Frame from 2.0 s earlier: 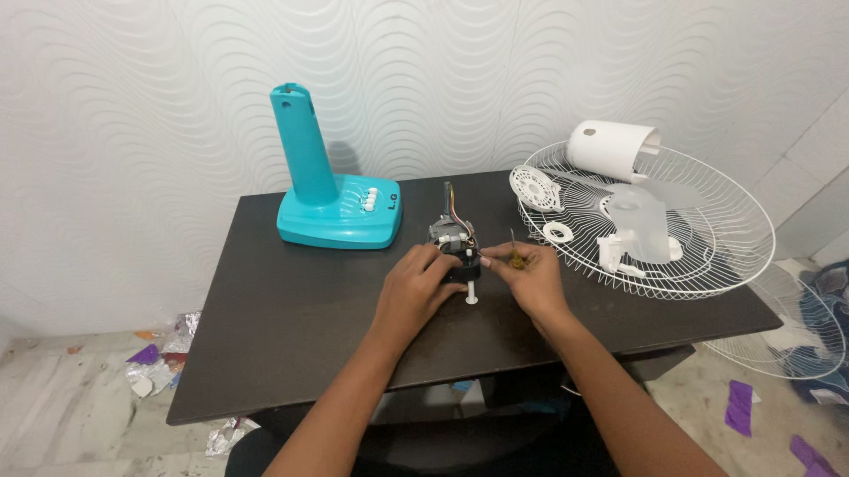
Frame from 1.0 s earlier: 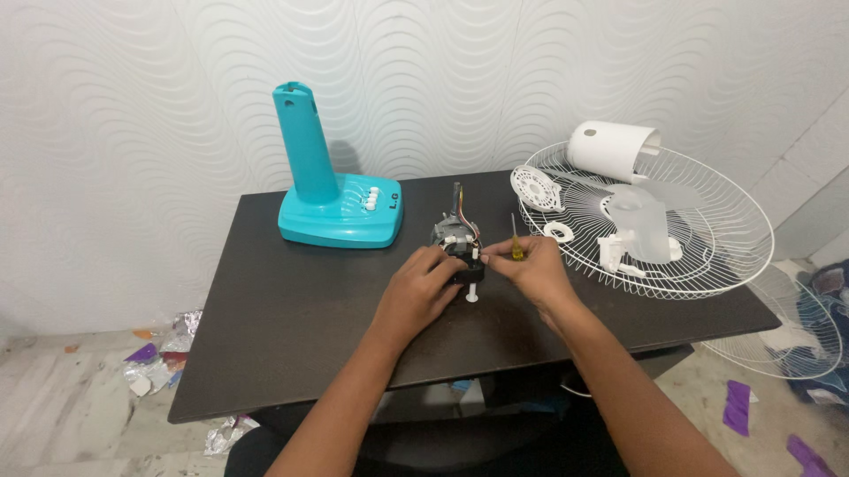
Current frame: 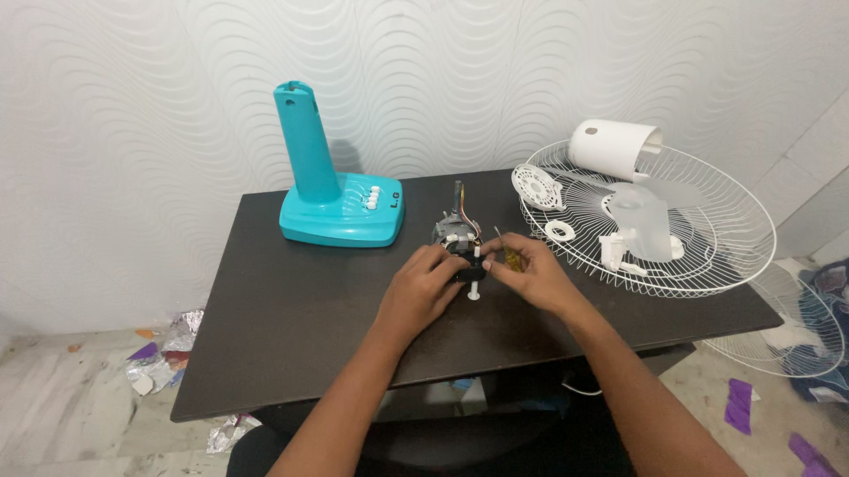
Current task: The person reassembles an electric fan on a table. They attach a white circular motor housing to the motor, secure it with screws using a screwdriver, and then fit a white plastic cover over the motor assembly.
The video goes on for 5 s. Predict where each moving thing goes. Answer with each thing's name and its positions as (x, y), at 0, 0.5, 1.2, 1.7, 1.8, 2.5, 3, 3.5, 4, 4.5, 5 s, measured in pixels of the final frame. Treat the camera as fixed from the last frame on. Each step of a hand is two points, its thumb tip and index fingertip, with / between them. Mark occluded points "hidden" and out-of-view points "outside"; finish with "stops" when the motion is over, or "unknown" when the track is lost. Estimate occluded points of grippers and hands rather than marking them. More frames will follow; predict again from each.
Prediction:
yellow screwdriver: (511, 256) (518, 247) (536, 293) (551, 299) (545, 295) (515, 275) (518, 270) (518, 253) stops
small metal screw: (495, 272) (508, 289) hidden hidden hidden hidden (494, 269) (484, 252) stops
left hand: (464, 285)/(464, 265) (457, 282)/(461, 261) (457, 284)/(459, 263) (456, 285)/(459, 264) (455, 287)/(459, 264) (448, 275)/(453, 252) (448, 271)/(446, 247) (458, 279)/(460, 255) (457, 280)/(467, 262) stops
right hand: (487, 267)/(483, 257) (496, 257)/(495, 251) (514, 307)/(526, 285) (532, 309)/(537, 296) (530, 306)/(538, 296) (517, 286)/(522, 280) (498, 279)/(493, 270) (489, 261)/(488, 252) stops

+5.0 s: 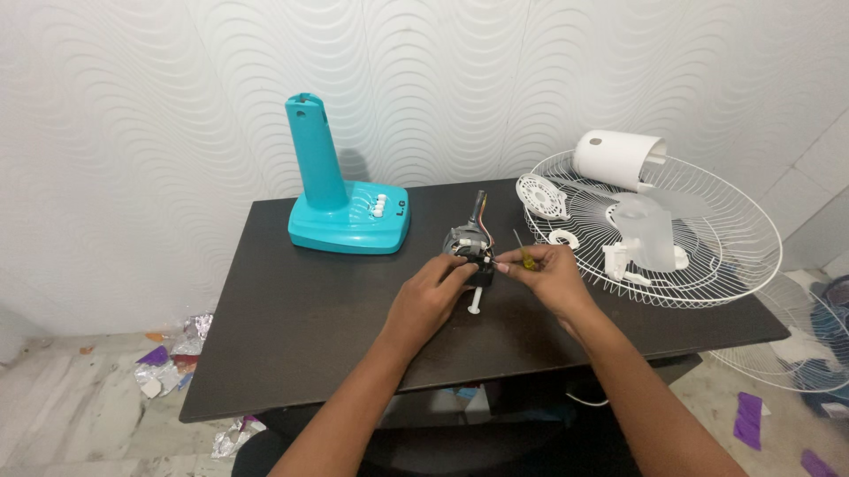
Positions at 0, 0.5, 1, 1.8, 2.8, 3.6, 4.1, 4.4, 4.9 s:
yellow screwdriver: (527, 258) (519, 248) (518, 257) (526, 265) (519, 266) (513, 261) stops
right hand: (501, 269)/(497, 261) (497, 265)/(497, 262) (492, 264)/(496, 267) (519, 272)/(516, 257) (516, 278)/(518, 259) (512, 276)/(526, 252) (515, 270)/(525, 256) (512, 273)/(525, 249) (516, 269)/(528, 256)

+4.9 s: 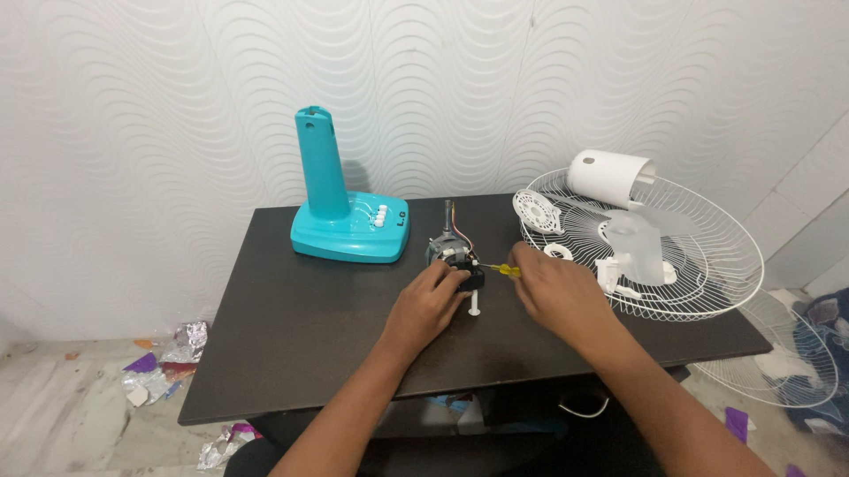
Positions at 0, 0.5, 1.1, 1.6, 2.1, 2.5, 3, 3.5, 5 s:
fan motor with shaft and black gearbox: (454, 256) (454, 256) (453, 257) (453, 257) (453, 258) (452, 257) (451, 258) (453, 258) (450, 274)
left hand: (467, 295)/(466, 274) (467, 295)/(466, 274) (467, 295)/(465, 274) (467, 296)/(465, 274) (467, 295)/(465, 274) (466, 295)/(465, 274) (467, 296)/(465, 274) (467, 295)/(465, 274) (478, 311)/(439, 234)
right hand: (511, 278)/(523, 266) (506, 274)/(530, 272) (506, 282)/(519, 259) (511, 280)/(520, 269) (503, 274)/(526, 274) (502, 274)/(526, 278) (503, 282)/(521, 268) (500, 282)/(519, 276) (497, 289)/(503, 279)

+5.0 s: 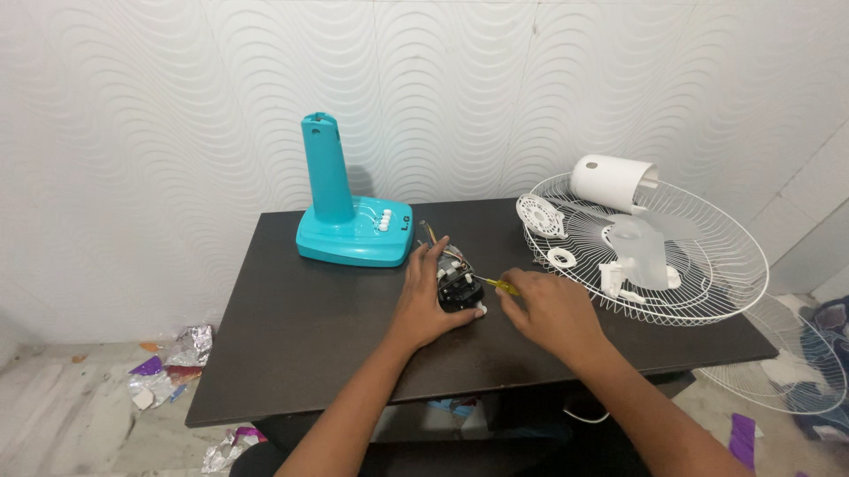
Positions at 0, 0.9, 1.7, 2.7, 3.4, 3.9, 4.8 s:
left hand: (482, 316)/(443, 238) (477, 315)/(442, 233) (478, 315)/(451, 237) (485, 319)/(442, 236) (490, 330)/(457, 244) (475, 314)/(460, 251) (476, 313)/(459, 253)
right hand: (501, 294)/(507, 284) (498, 299)/(502, 288) (488, 290)/(491, 286) (511, 294)/(516, 291) (480, 307)/(489, 270) (502, 297)/(509, 267) (501, 308)/(500, 294)

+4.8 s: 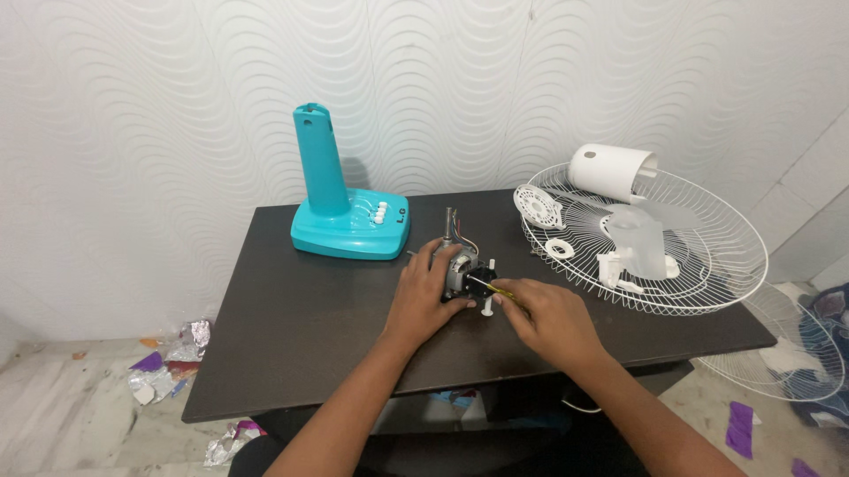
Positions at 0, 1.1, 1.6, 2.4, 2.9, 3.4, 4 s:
yellow screwdriver: (497, 289) (506, 302) (497, 300) (488, 295) (506, 300) (545, 287) (521, 284)
left hand: (472, 306)/(455, 246) (470, 307)/(456, 245) (469, 307)/(456, 245) (472, 307)/(455, 245) (468, 305)/(455, 246) (473, 303)/(454, 245) (473, 286)/(440, 240)
right hand: (498, 300)/(497, 287) (497, 306)/(497, 292) (497, 311)/(493, 293) (500, 312)/(490, 290) (494, 304)/(489, 290) (536, 288)/(529, 278) (502, 305)/(508, 271)

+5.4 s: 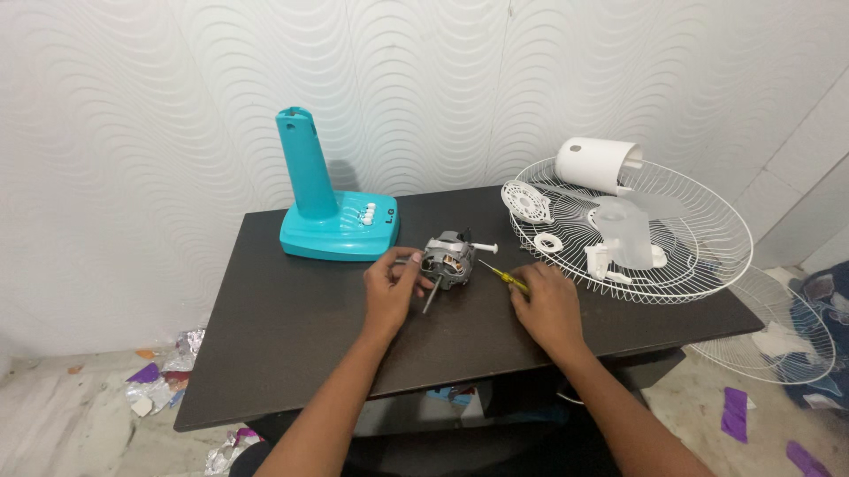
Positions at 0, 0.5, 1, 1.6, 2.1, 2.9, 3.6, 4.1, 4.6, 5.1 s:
fan motor with shaft and black gearbox: (448, 260) (450, 260) (450, 268) (448, 268) (443, 259) (441, 258) (440, 255) (439, 254) (437, 251) (424, 249)
white wire fan grille holding plastic parts: (630, 229) (630, 229) (630, 229) (630, 229) (630, 229) (630, 229) (629, 229) (640, 232) (664, 235) (646, 241)
left hand: (418, 255)/(424, 255) (432, 271)/(430, 259) (461, 288)/(453, 232) (459, 283)/(442, 233) (459, 271)/(427, 229) (454, 266)/(423, 230) (457, 265)/(419, 230) (454, 265)/(418, 229) (449, 240)/(425, 208) (491, 247)/(495, 237)
right hand: (511, 288)/(515, 277) (513, 286)/(516, 274) (578, 217)/(579, 206) (538, 221)/(553, 220) (509, 286)/(509, 274) (556, 245)/(531, 239) (539, 273)/(551, 267) (549, 273)/(556, 264) (573, 279)/(576, 272) (557, 291)/(563, 278)

